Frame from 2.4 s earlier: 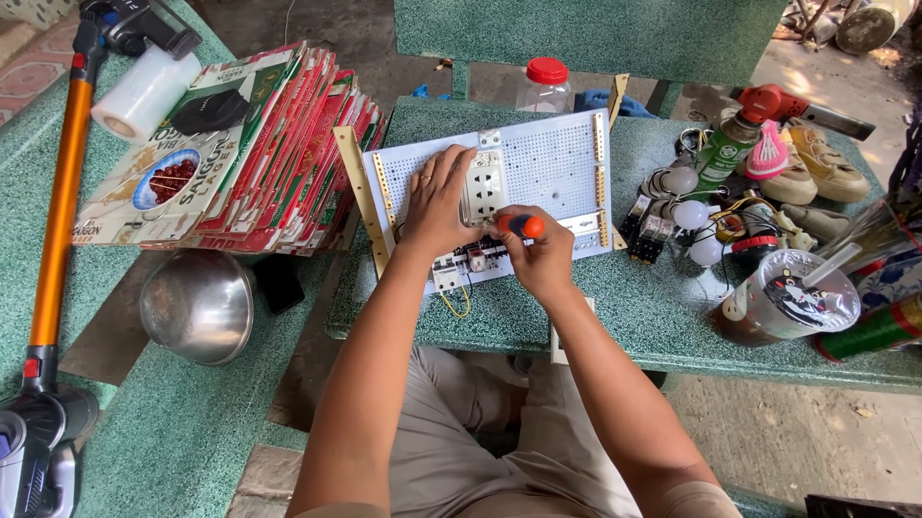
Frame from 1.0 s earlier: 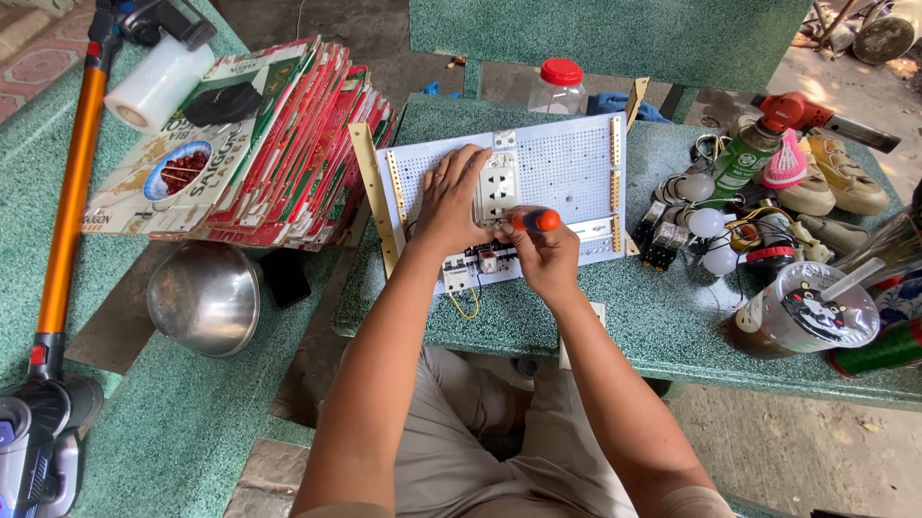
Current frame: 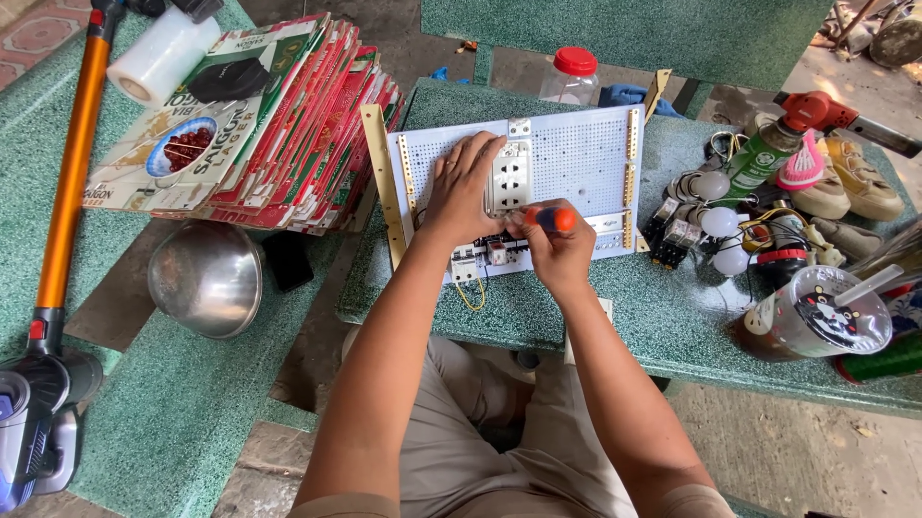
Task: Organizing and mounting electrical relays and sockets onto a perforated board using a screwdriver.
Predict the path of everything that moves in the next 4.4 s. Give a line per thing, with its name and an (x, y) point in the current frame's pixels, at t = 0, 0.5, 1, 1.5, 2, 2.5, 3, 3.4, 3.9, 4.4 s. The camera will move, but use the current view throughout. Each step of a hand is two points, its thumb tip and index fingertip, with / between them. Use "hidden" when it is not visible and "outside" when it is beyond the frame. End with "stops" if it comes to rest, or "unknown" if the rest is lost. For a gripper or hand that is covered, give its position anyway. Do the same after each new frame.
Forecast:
orange and blue screwdriver: (545, 217) (549, 226) (546, 224) (546, 219) (540, 212) (566, 212) (557, 220) (529, 213) (544, 228) (545, 219)

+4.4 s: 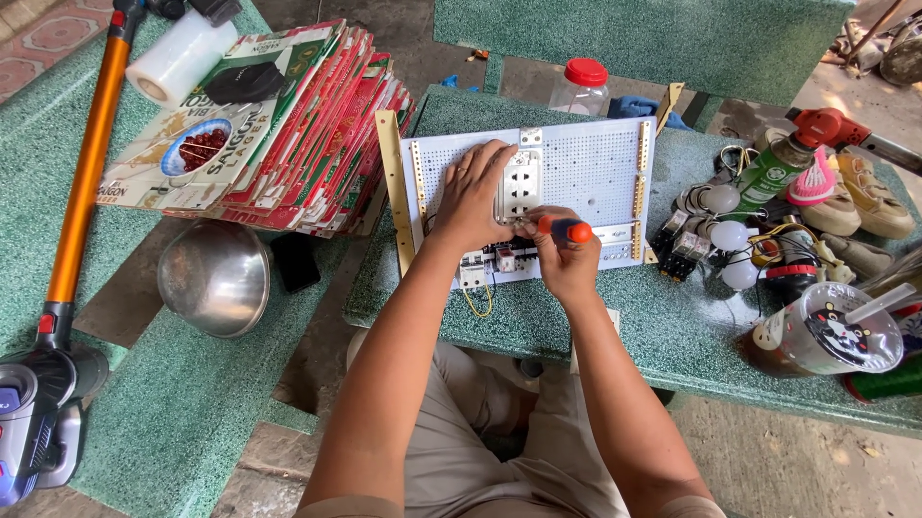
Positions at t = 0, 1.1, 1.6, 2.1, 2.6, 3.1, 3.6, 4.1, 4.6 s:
right hand: (520, 223)/(528, 230) (522, 220)/(535, 226) (529, 220)/(535, 217) (520, 225)/(531, 231) (520, 218)/(533, 214) (520, 221)/(536, 230) (522, 218)/(535, 212) (520, 221)/(530, 225) (525, 219)/(534, 220)

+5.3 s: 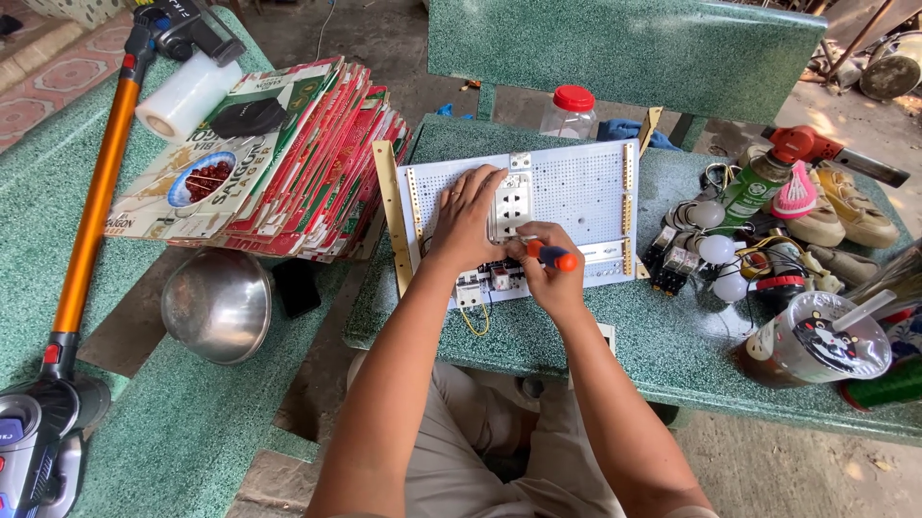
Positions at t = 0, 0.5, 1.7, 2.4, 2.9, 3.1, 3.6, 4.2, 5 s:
orange and blue screwdriver: (545, 253) (545, 246) (545, 255) (539, 253) (546, 253) (550, 254) (688, 299) (694, 306) (690, 310)
white electrical socket box: (510, 206) (510, 204) (511, 207) (513, 207) (514, 205) (515, 206) (516, 208) (536, 216) (549, 229)
white socket faceplate frame: (592, 355) (592, 355) (592, 355) (592, 355) (592, 355) (592, 355) (592, 355) (592, 355) (548, 234)
left hand: (510, 254)/(504, 174) (500, 251)/(504, 172) (510, 250)/(505, 170) (512, 250)/(506, 172) (513, 250)/(508, 170) (513, 251)/(509, 172) (515, 253)/(509, 171) (601, 301)/(603, 250) (538, 270)/(577, 198)
right hand: (510, 242)/(523, 237) (517, 239)/(520, 237) (563, 262)/(540, 234) (535, 262)/(552, 255) (552, 262)/(559, 252) (550, 259)/(563, 251) (703, 303)/(691, 299) (711, 307)/(701, 305) (710, 310)/(697, 309)

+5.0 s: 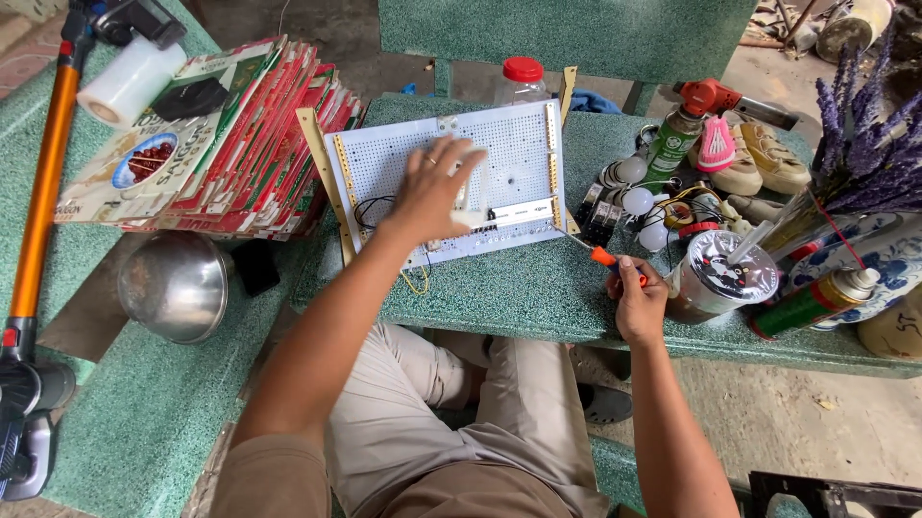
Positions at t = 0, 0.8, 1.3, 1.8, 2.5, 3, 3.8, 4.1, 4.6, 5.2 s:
white socket faceplate frame: (467, 193) (454, 178) stops
left hand: (459, 227)/(485, 155) (448, 221)/(466, 141) (439, 213)/(466, 142) (440, 212)/(455, 130) (467, 210)/(454, 135) (451, 180)/(459, 139) (442, 147)/(457, 135) (440, 146)/(455, 134) (446, 135)/(451, 134) (450, 142)/(414, 139)

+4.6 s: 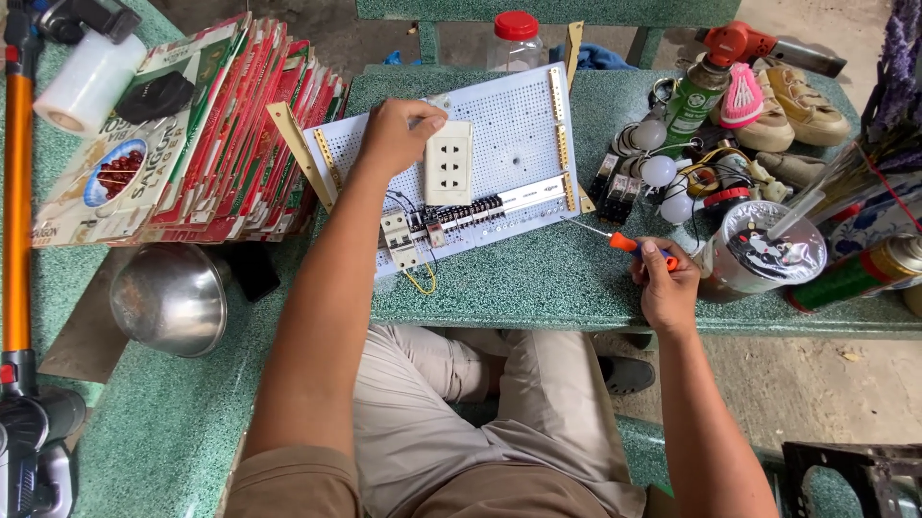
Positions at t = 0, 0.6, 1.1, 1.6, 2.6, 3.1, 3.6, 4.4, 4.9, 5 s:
orange and blue screwdriver: (628, 245) (630, 245) (627, 248) (629, 246) (612, 240) (429, 265) (426, 256) (420, 244) stops
white electrical socket box: (448, 163) (447, 164) (446, 165) (442, 143) (382, 146) stops
white socket faceplate frame: (448, 163) (449, 164) (446, 165) (444, 143) (383, 146) stops
left hand: (439, 120)/(445, 118) (446, 129)/(404, 129) (457, 161)/(441, 97) (443, 186)/(462, 95) (408, 186)/(372, 82) (403, 188)/(377, 91) stops
right hand: (648, 244)/(638, 243) (649, 244)/(640, 244) (647, 246)/(638, 244) (649, 244)/(642, 240) (629, 240)/(620, 243) (424, 284)/(431, 274) (417, 269)/(428, 261) (439, 259)/(424, 247) (415, 266)/(419, 262) (404, 261)/(412, 247)

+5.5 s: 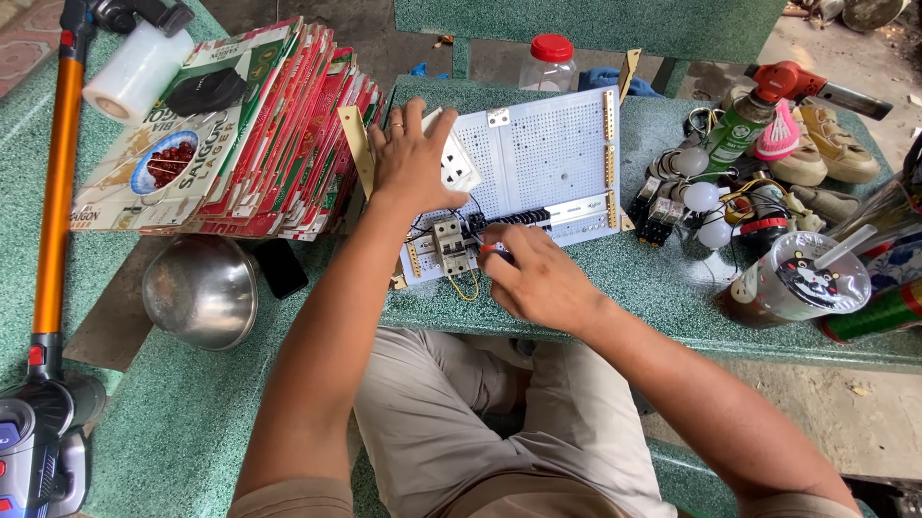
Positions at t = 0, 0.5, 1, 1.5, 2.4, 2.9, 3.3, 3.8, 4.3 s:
white electrical socket box: (448, 157) (433, 148) stops
left hand: (461, 200)/(451, 115) (477, 196)/(479, 159) (456, 195)/(472, 188) (465, 187)/(472, 185) (456, 208)/(461, 196) stops
right hand: (486, 269)/(487, 263) (495, 277)/(493, 271) (485, 270)/(488, 261) (481, 276)/(494, 255) (491, 271)/(490, 245) (494, 267)/(493, 243) (498, 259)/(506, 243) (486, 270)/(507, 259) (495, 278)/(498, 263)

